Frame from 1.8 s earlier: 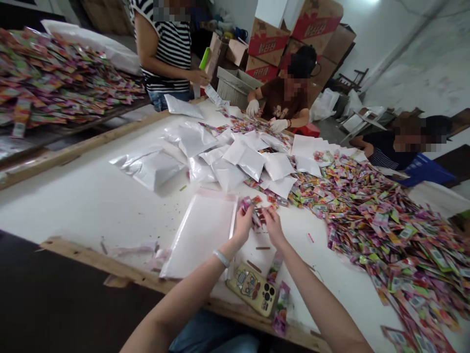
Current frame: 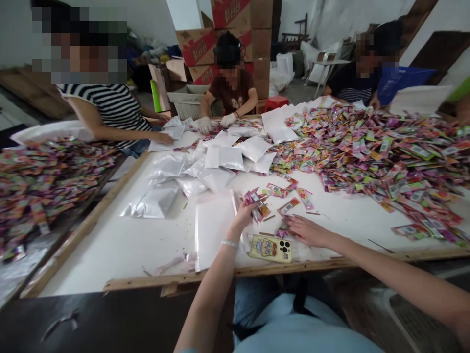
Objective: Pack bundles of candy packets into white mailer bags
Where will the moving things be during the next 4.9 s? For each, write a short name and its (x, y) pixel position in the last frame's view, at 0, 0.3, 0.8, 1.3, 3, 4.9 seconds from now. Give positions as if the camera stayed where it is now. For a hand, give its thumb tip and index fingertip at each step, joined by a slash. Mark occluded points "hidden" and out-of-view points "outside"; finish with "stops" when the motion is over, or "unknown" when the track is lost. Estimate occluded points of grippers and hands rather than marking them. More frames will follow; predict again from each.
left hand: (260, 204)/(257, 191) (263, 199)/(259, 193) (248, 192)/(245, 190) (251, 197)/(250, 194) (269, 201)/(260, 196) (263, 197)/(260, 197)
right hand: (297, 238)/(290, 237) (291, 222)/(289, 224) (279, 232)/(278, 206) (285, 217)/(281, 215) unknown

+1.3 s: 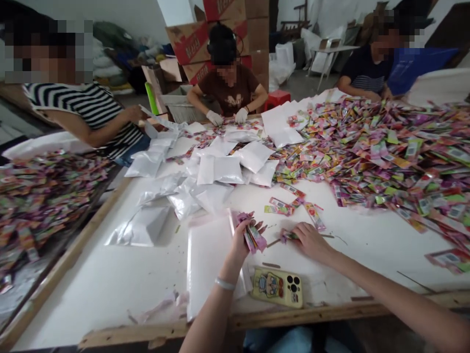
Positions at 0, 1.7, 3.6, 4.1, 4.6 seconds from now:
bundle of colorful candy packets: (251, 232) (264, 224) (263, 229) stops
left hand: (252, 221)/(251, 215) (274, 226)/(263, 216) (267, 222)/(263, 219) stops

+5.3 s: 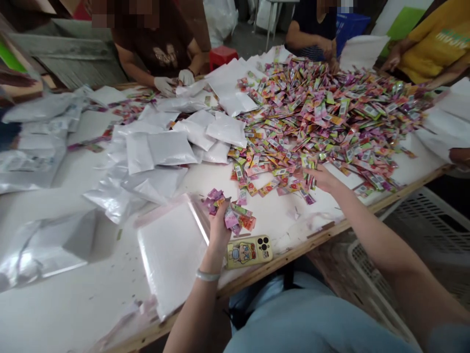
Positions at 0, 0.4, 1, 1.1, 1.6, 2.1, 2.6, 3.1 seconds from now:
bundle of colorful candy packets: (228, 212) (225, 210) (228, 210) (228, 212) (252, 214) (235, 210) (220, 205) (217, 209)
left hand: (229, 200)/(226, 199) (227, 199)/(223, 198) (230, 198)/(224, 197) (234, 199)/(229, 197) (262, 220)/(255, 206) (247, 205)/(236, 201) (227, 199)/(218, 198) (221, 196)/(217, 197)
right hand: (300, 169)/(303, 169) (300, 176)/(305, 174) (299, 196)/(300, 192) (302, 197)/(305, 190) (285, 202)/(289, 193) (269, 176)/(272, 171) (280, 200)/(274, 191) (238, 179)/(237, 170)

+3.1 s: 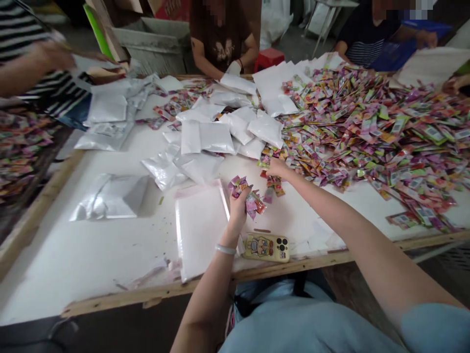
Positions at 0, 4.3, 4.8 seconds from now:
white bubble mailer bag: (202, 228) (296, 218) (312, 216)
bundle of colorful candy packets: (246, 196) (318, 147) (310, 144)
left hand: (252, 185)/(247, 185) (282, 148)/(287, 152) (278, 144)/(291, 152)
right hand: (267, 174)/(267, 166) (303, 184)/(290, 166) unknown

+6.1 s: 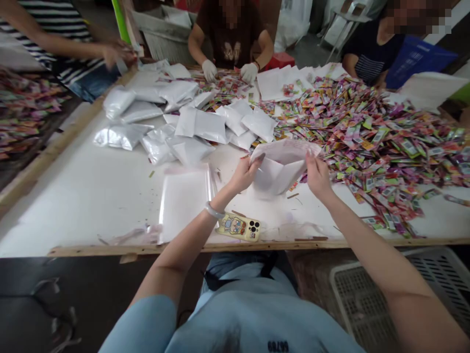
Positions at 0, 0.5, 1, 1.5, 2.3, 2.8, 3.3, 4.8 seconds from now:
white bubble mailer bag: (283, 167) (269, 180) (276, 185) (271, 175) (277, 200) (268, 156) (261, 123) (261, 123)
left hand: (267, 160)/(262, 172) (268, 171)/(274, 172) (274, 191)/(270, 183) (266, 158)/(265, 159) (248, 196)/(264, 190) unknown
right hand: (310, 155)/(307, 170) (253, 172)/(261, 161) (260, 163)/(264, 166) unknown

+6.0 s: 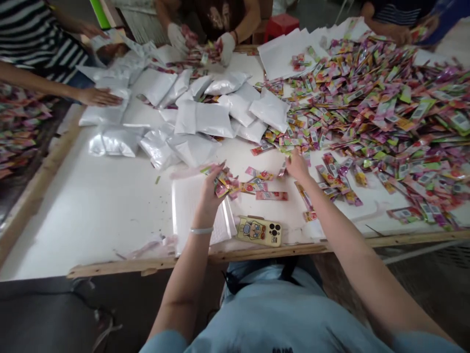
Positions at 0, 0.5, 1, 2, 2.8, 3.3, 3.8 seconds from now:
bundle of colorful candy packets: (222, 181) (221, 205) (233, 204) (252, 183) (254, 183) (260, 192) hidden
small handful of candy packets: hidden hidden hidden (331, 182) (334, 167) (343, 171) (393, 159)
left hand: (227, 166)/(225, 166) (231, 193)/(226, 191) (239, 186)/(233, 188) (261, 176)/(260, 174) (265, 197)/(258, 180) (267, 181)/(265, 182) unknown
right hand: (286, 159)/(286, 152) (248, 191)/(253, 170) (253, 177)/(247, 173) (290, 187)/(295, 174) (320, 175)/(329, 167) (342, 167)/(334, 168) (359, 169)/(365, 167)

